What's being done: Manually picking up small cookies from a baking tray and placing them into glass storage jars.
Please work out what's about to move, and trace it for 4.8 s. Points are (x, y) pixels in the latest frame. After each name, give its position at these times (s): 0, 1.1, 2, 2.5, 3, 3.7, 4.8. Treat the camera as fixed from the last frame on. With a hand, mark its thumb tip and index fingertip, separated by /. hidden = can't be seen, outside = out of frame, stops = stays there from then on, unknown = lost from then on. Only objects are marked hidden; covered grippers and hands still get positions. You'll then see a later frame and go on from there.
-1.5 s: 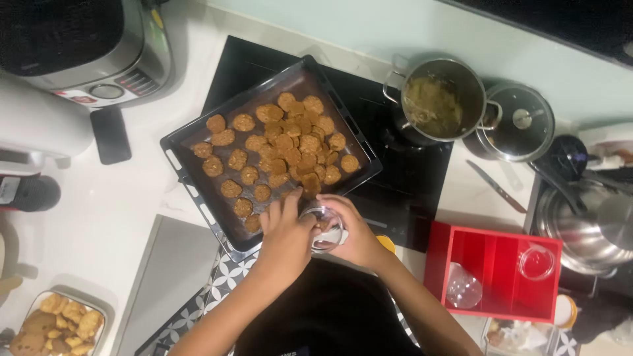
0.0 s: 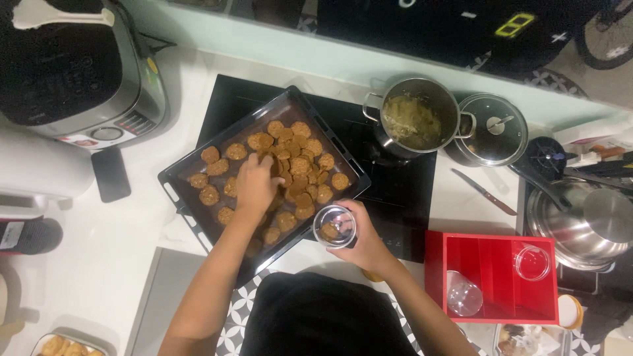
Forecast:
clear cookie jar: (334, 226) (340, 222) (339, 219) (345, 215) (342, 216) (329, 216) (325, 241)
left hand: (279, 181)/(270, 162) (306, 175)/(294, 156) (334, 212)/(319, 206) (288, 187)/(281, 170) (283, 187)/(280, 180) (314, 224)/(306, 215) (320, 237)/(325, 238)
right hand: (329, 252)/(337, 204) (333, 246)/(344, 199) (322, 242)/(348, 199) (331, 237)/(355, 197) (329, 240)/(351, 197) (316, 239)/(340, 194) (340, 257)/(314, 198)

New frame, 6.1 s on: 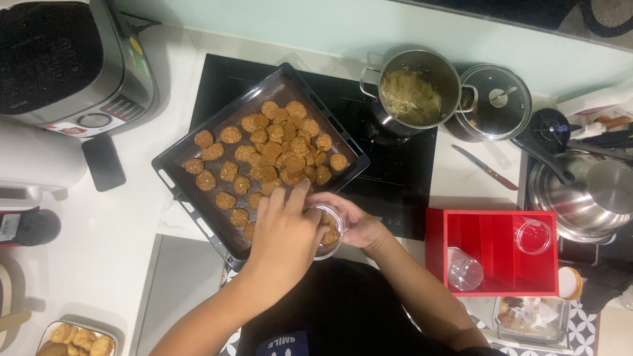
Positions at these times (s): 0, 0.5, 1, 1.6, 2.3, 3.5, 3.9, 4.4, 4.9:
clear cookie jar: (325, 229) (329, 223) (330, 219) (338, 210) (333, 207) (334, 210) (339, 211) (339, 206) (338, 223)
left hand: (322, 230)/(313, 219) (323, 224)/(317, 208) (315, 224)/(311, 213) (268, 161)/(266, 158) (282, 179)/(282, 171) (319, 217)/(317, 208) (301, 185)/(298, 186) (284, 172)/(279, 173) (327, 240)/(328, 233)
right hand: (345, 239)/(308, 199) (348, 233)/(320, 193) (350, 227)/(322, 191) (364, 202)/(330, 183) (360, 198)/(328, 186) (349, 186)/(319, 197) (354, 182)/(318, 199) (360, 188)/(324, 188) (338, 197)/(316, 213)

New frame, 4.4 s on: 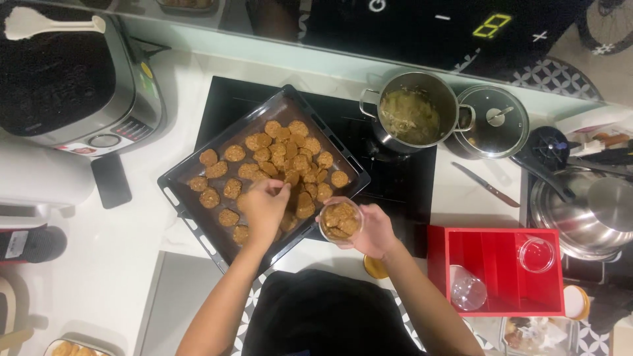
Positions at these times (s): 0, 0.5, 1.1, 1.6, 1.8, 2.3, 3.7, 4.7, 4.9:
clear cookie jar: (340, 221) (340, 237) (352, 226) (345, 241) (344, 245) (350, 239) (333, 215) stops
left hand: (288, 185)/(282, 186) (328, 254)/(329, 247) (284, 193)/(273, 192) (328, 252)/(333, 241) (334, 265)/(342, 249) (275, 191)/(283, 179) (279, 209)/(259, 194) (315, 228)/(291, 215) (324, 228)/(305, 216)
right hand: (361, 202)/(326, 202) (340, 210)/(318, 226) (362, 199)/(328, 220) (334, 212)/(319, 226) (327, 220)/(316, 231) (338, 210)/(326, 236) (334, 243)/(343, 193) (326, 237)/(345, 191) (319, 241)/(337, 197)

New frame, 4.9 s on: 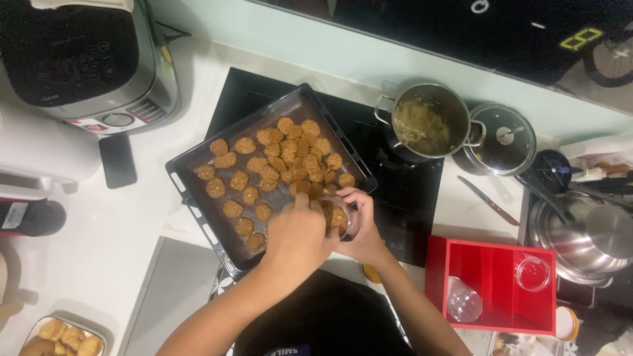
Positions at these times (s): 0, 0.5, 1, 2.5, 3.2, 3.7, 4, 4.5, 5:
clear cookie jar: (336, 218) (338, 220) (354, 209) (357, 205) (327, 224) (342, 218) (333, 219) (319, 223) (334, 221)
left hand: (332, 231)/(313, 217) (341, 232)/(323, 214) (297, 222)/(291, 207) (273, 237)/(277, 215) (320, 238)/(318, 213) (252, 223)/(250, 220) (248, 249)/(257, 228) (298, 238)/(290, 220) (244, 227)/(236, 221)
right hand: (324, 244)/(345, 200) (327, 251)/(340, 199) (342, 234)/(361, 185) (346, 227)/(368, 187) (315, 250)/(331, 199) (329, 243)/(349, 196) (320, 244)/(338, 198) (311, 249)/(321, 200) (321, 246)/(341, 200)

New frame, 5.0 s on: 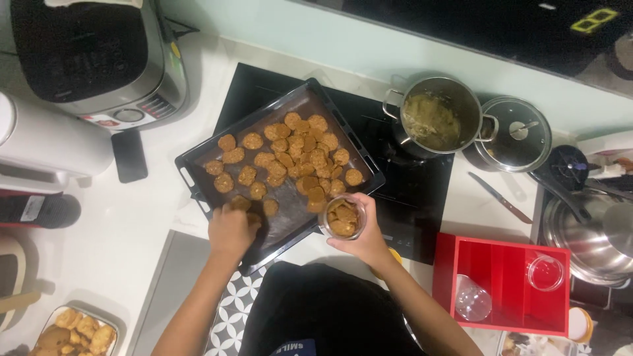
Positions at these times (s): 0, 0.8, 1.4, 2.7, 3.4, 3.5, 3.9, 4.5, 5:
clear cookie jar: (343, 218) (333, 222) (345, 210) (410, 215) (447, 208) (489, 224) outside outside (525, 266)
gold lid with white inside: (579, 323) (579, 323) (579, 323) (579, 323) (579, 323) (579, 323) (577, 299) (576, 258) (408, 193)
gold screw lid: hidden hidden hidden hidden hidden hidden hidden (549, 246) (396, 186)
small round brown cookie: hidden (321, 224) (281, 210) hidden hidden hidden hidden hidden hidden
left hand: (253, 221)/(246, 214) (320, 242)/(312, 207) (284, 226)/(274, 207) (270, 193)/(263, 194) (399, 215)/(402, 188) (417, 214)/(426, 210) (531, 297)/(546, 282) (545, 270)/(558, 224) (398, 210)/(392, 172)
right hand: (329, 242)/(351, 197) (312, 247)/(341, 198) (334, 238)/(354, 190) (387, 234)/(426, 194) (427, 223)/(465, 190) (464, 238)/(517, 208) outside (602, 326)/outside (500, 287)/(548, 246)

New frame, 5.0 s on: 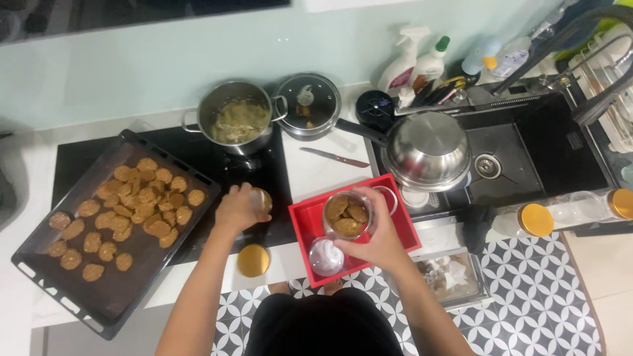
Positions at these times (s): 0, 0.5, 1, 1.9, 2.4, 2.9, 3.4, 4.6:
clear cookie jar: (348, 216) (313, 221) (291, 216) (261, 143) (286, 171) (286, 196) (274, 185) (317, 265)
gold lid with white inside: (259, 202) (262, 219) stops
gold screw lid: (257, 201) (251, 180) (272, 210) (240, 97) (265, 171) (262, 206) (253, 160) (321, 259)
left hand: (268, 221)/(250, 191) (246, 187)/(237, 161) (280, 220)/(287, 173) (255, 93)/(226, 92) (283, 193)/(270, 143) (272, 215)/(268, 156) (271, 164)/(250, 146) (317, 310)/(346, 279)
right hand: (337, 244)/(356, 190) (304, 252)/(325, 187) (270, 249)/(289, 178) (287, 124)/(264, 99) (307, 143)/(276, 130) (292, 155)/(264, 155) (293, 159)/(268, 156) (294, 238)/(294, 255)

